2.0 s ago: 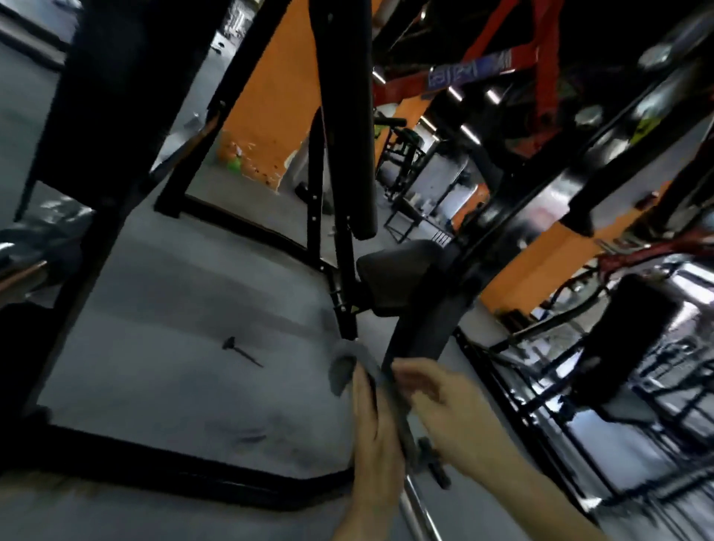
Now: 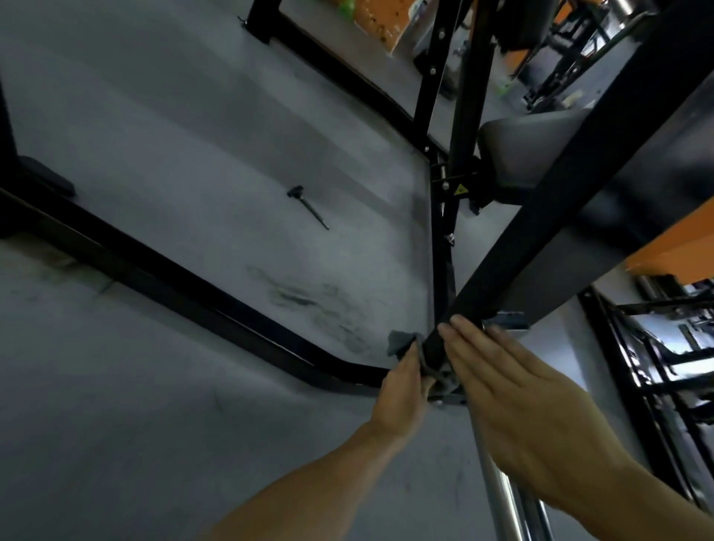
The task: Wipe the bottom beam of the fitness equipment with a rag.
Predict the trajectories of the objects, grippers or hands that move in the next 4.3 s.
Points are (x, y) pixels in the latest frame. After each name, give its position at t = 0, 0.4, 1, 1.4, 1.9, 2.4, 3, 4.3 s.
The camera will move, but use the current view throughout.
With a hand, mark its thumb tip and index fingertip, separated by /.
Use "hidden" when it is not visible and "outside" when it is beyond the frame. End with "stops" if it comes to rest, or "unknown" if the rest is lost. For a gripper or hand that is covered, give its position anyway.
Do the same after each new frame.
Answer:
gray cleaning rag: (424, 359) (420, 400) (193, 353) (85, 213) (94, 222) (0, 185) (14, 202) (259, 337)
left hand: (431, 369)/(430, 336) (417, 377)/(415, 390) (210, 312)/(207, 316) (18, 211)/(25, 190) outside outside outside (113, 275)/(132, 218)
right hand: (479, 402)/(459, 339) (467, 401)/(454, 343) (213, 328)/(208, 354) (99, 189)/(121, 194) (117, 224)/(104, 218) (48, 244)/(8, 244) (40, 220)/(65, 199) (275, 357)/(284, 324)

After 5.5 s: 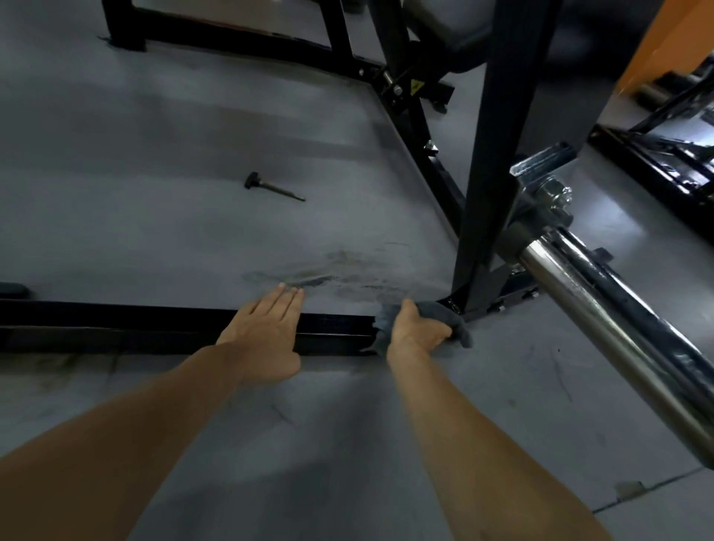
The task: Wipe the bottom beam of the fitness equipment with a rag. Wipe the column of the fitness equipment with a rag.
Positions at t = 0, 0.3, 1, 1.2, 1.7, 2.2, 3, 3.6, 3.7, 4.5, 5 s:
gray cleaning rag: (424, 316) (371, 322) (347, 342) (502, 291) (570, 295) (614, 383) (659, 404) (635, 424) (590, 372) outside (685, 267)
left hand: (288, 349)/(300, 284) (287, 348)/(298, 289) (322, 319)/(352, 252) (399, 273)/(447, 198) (532, 227)/(595, 185) (551, 236)/(603, 190) (512, 233)/(615, 147) (525, 244)/(617, 136) (535, 243)/(622, 135) (632, 204)/(627, 177) (600, 198)/(572, 185)
right hand: (404, 300)/(433, 326) (402, 323)/(425, 339) (336, 307)/(322, 293) (510, 244)/(482, 238) (553, 324)/(605, 268) (635, 390)/(666, 361) (630, 343)/(597, 339) (618, 390)/(643, 380) (558, 321)/(604, 303) outside (695, 218)/(685, 229)

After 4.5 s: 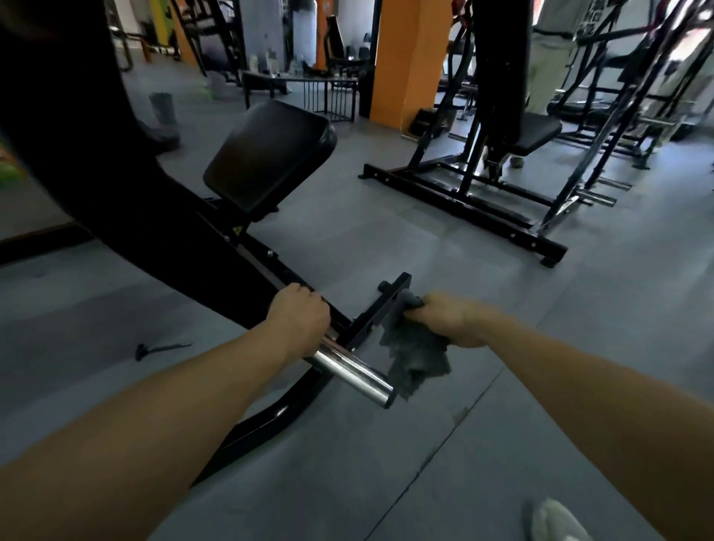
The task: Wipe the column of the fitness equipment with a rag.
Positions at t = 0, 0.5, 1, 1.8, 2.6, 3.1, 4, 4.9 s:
gray cleaning rag: (413, 344) (383, 311) (322, 323) (329, 351) (315, 343) (332, 353) (328, 383) (374, 314)
left hand: (312, 329)/(314, 311) (321, 312)/(311, 307) (314, 310)/(287, 306) (312, 313)/(296, 321) (311, 314)/(288, 318) (324, 337)/(302, 303) (325, 345)/(312, 320) (368, 339)/(350, 315)
right hand: (407, 312)/(406, 323) (378, 286)/(372, 296) (329, 333)/(305, 312) (329, 367)/(322, 344) (314, 369)/(309, 333) (347, 357)/(332, 343) (343, 383)/(323, 389) (383, 317)/(370, 304)

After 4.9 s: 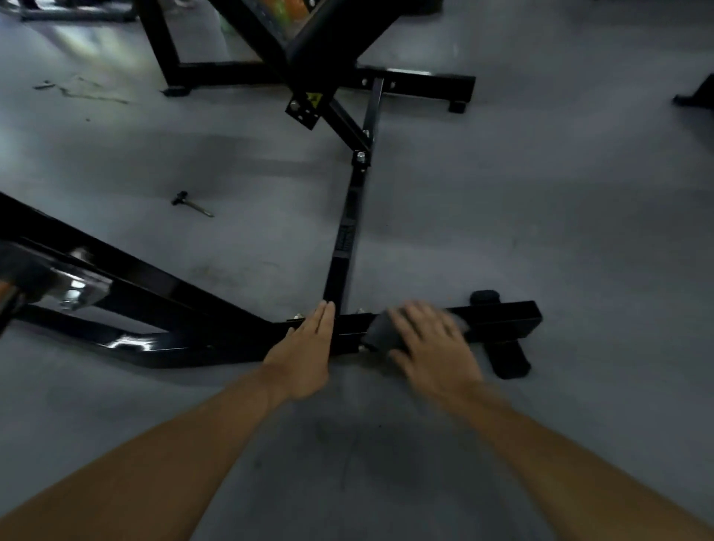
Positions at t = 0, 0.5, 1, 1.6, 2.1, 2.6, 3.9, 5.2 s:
gray cleaning rag: (388, 331) (394, 323) (501, 317) (513, 352) (475, 364) (398, 324) outside hidden
left hand: (314, 360)/(327, 302) (320, 356)/(333, 300) (406, 364)/(432, 313) (398, 366)/(431, 314) (394, 361)/(432, 317) (260, 356)/(287, 317) outside unknown
right hand: (395, 348)/(402, 311) (340, 339)/(339, 307) (514, 324)/(514, 283) (499, 377)/(504, 353) (472, 378)/(463, 370) (406, 319)/(407, 317) outside unknown

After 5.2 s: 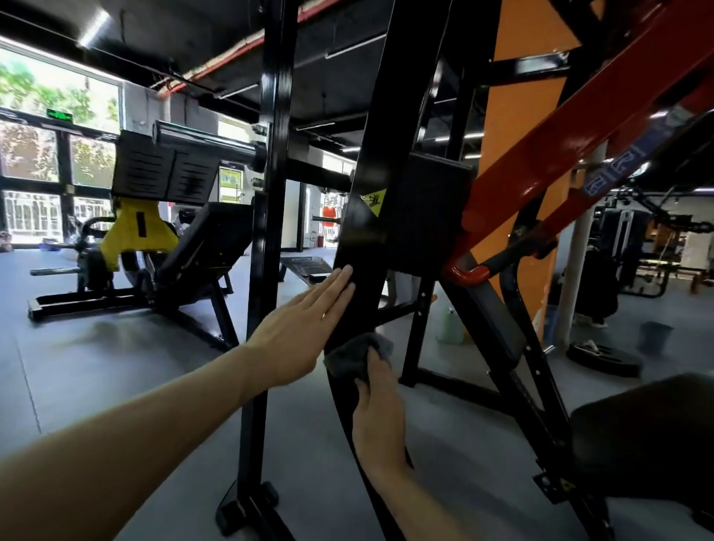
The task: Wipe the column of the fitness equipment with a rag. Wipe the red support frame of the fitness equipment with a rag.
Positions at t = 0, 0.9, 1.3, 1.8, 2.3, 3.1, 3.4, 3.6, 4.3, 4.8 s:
gray cleaning rag: (357, 356) (405, 289) (420, 155) (455, 167) (531, 164) (520, 96) outside outside outside outside
left hand: (311, 329)/(348, 275) (343, 244)/(363, 188) (397, 159)/(420, 89) (421, 177)/(437, 130) (496, 180)/(462, 178) (504, 96)/(479, 94) outside outside outside outside
right hand: (359, 376)/(366, 338) (413, 281)/(405, 263) (419, 172)/(425, 162) (479, 178)/(457, 174) (556, 170)/(533, 161) (539, 93)/(525, 80) outside outside outside outside

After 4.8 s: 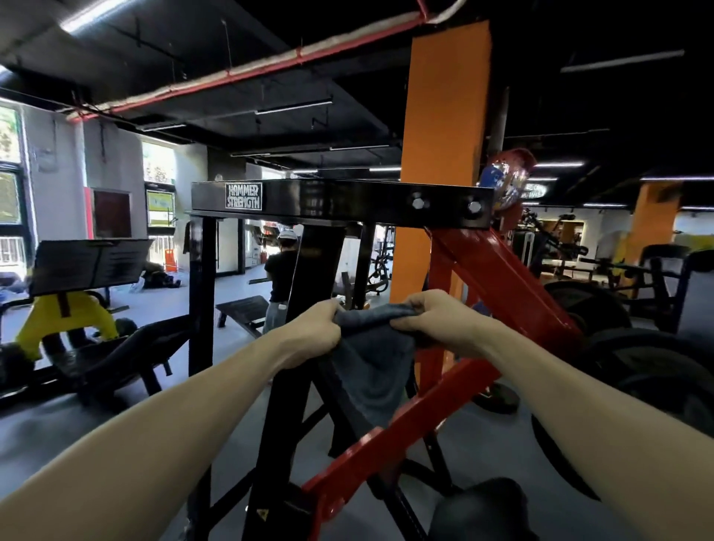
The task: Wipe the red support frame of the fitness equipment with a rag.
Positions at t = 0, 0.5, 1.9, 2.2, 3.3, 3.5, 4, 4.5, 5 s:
gray cleaning rag: (373, 359) (451, 457) (509, 284) (479, 249) (486, 270) (520, 315) (528, 314) stops
left hand: (328, 332)/(347, 329) (433, 421)/(418, 416) (442, 302)/(440, 290) (436, 295)/(442, 276) (444, 273)/(465, 244) (462, 285)/(486, 263) (473, 292)/(495, 269) (475, 296)/(494, 269) (483, 315)/(512, 295)
right hand: (394, 324)/(395, 324) (448, 391)/(453, 398) (515, 262)/(516, 270) (460, 267)/(465, 254) (476, 290)/(483, 260) (516, 329)/(524, 302) (522, 324)/(535, 298) (510, 323)/(538, 300) (520, 318)/(540, 305)

